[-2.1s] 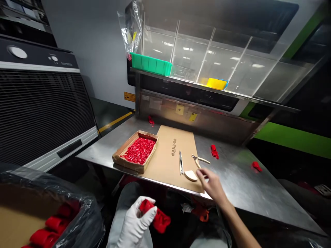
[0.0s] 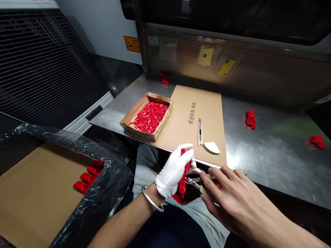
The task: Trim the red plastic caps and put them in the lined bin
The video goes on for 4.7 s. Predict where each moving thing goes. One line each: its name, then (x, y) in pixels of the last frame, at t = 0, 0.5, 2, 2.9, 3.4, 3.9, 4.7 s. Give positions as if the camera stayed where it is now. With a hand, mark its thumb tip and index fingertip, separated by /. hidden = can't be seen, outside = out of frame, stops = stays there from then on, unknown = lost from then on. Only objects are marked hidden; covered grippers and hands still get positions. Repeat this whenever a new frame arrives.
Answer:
red plastic cap: (184, 174) (183, 174) (185, 176) (178, 162) (155, 144) (137, 106) (153, 139)
cream-handled cutting pliers: (202, 187) (201, 183) (201, 181) (193, 167) (168, 142) (147, 107) (178, 144)
left hand: (196, 151)/(194, 146) (195, 150)/(193, 147) (206, 156)/(200, 160) (187, 138)/(185, 142) (160, 116)/(154, 128) (140, 77)/(144, 80) (157, 109)/(160, 102)
right hand: (205, 190)/(199, 173) (201, 186)/(201, 175) (205, 183)/(201, 172) (196, 169)/(200, 165) (175, 144)/(178, 144) (151, 111)/(158, 112) (182, 148)/(177, 139)

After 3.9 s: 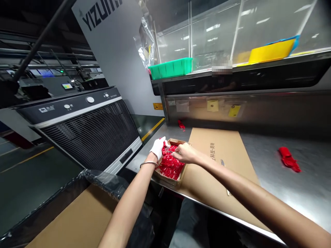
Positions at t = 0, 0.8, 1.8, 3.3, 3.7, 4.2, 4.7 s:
red plastic cap: (165, 152) (181, 187) (188, 196) hidden (208, 165) (211, 174) (211, 174)
red plastic cap: (289, 159) (289, 159) (289, 159) (290, 155) (266, 157) (228, 200) (214, 214)
cream-handled cutting pliers: (173, 154) (205, 194) (203, 204) (294, 160) (296, 167) (254, 234) (255, 235)
left hand: (168, 132)/(170, 133) (182, 160)/(184, 153) (192, 170)/(190, 162) unknown
right hand: (176, 156)/(182, 156) (209, 198)/(203, 188) (212, 205)/(209, 198) (284, 159)/(296, 158) (276, 168)/(280, 168) (240, 227)/(239, 213) (254, 245)/(242, 218)

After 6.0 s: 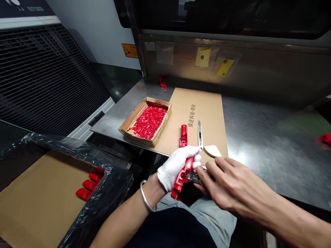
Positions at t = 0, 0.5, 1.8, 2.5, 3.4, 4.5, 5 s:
red plastic cap: (182, 176) (182, 172) (180, 173) (181, 171) (163, 157) (126, 123) (127, 122)
cream-handled cutting pliers: (197, 178) (198, 177) (200, 181) (197, 179) (177, 159) (138, 122) (138, 120)
left hand: (202, 147)/(197, 156) (192, 140)/(189, 144) (189, 139)/(189, 142) (187, 139)/(186, 143) (164, 125)/(164, 131) (140, 102)/(134, 106) (137, 101)/(133, 105)
right hand: (198, 180)/(199, 167) (197, 177)/(200, 165) (205, 189)/(201, 173) (205, 179)/(207, 180) (182, 161)/(188, 160) (143, 123)/(153, 123) (142, 121)/(151, 122)

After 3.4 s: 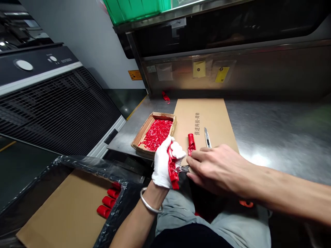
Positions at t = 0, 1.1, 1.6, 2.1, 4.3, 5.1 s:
red plastic cap: (173, 167) (138, 139) (139, 138) hidden (156, 153) (176, 185)
cream-handled cutting pliers: (187, 169) (148, 137) (148, 136) (145, 130) (248, 145) (235, 164)
left hand: (171, 137)/(172, 143) (148, 119)/(143, 123) (146, 118)/(143, 123) unknown
right hand: (192, 170)/(198, 169) (153, 137)/(161, 137) (152, 136)/(159, 136) (147, 133)/(153, 129) (246, 148)/(247, 144) unknown

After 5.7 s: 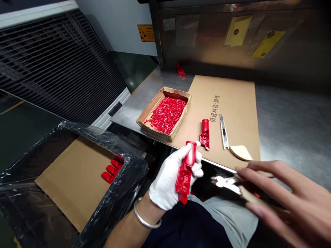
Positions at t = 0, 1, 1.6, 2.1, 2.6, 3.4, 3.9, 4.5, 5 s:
red plastic cap: (186, 172) (186, 177) (190, 177) (192, 177) (192, 181) (190, 178) (188, 175) (190, 172) (191, 168)
cream-handled cutting pliers: (239, 187) (211, 193) (214, 189) (214, 188) (214, 194) (212, 190) (210, 187) (214, 185) (215, 182)
left hand: (190, 145)/(199, 145) (192, 149)/(198, 157) (199, 151)/(200, 166) (200, 150)/(200, 164) (207, 154)/(211, 163) (204, 151)/(202, 166) (201, 150)/(206, 156) (205, 146)/(211, 152) (205, 142)/(206, 153)
right hand: (251, 194)/(238, 168) (214, 196)/(210, 179) (217, 189)/(219, 188) (221, 197)/(219, 190) (222, 201)/(221, 201) (217, 193)/(208, 184) (212, 192)/(213, 194) (216, 187)/(217, 192) (215, 186)/(216, 184)

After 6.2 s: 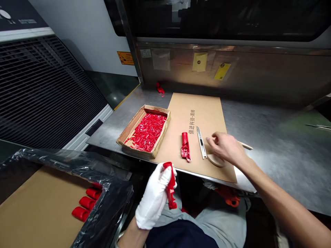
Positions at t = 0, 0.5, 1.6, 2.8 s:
red plastic cap: (170, 185) (168, 178) (171, 180) (182, 183)
silver utility knife: (201, 143) (203, 131) (192, 175) (195, 175)
left hand: (169, 166)/(173, 171) (174, 176)/(169, 169) (176, 180)/(177, 173) (185, 185)/(182, 174)
right hand: (208, 139)/(215, 140) (203, 134)/(205, 138) (200, 180)/(195, 170) (192, 181)/(196, 189)

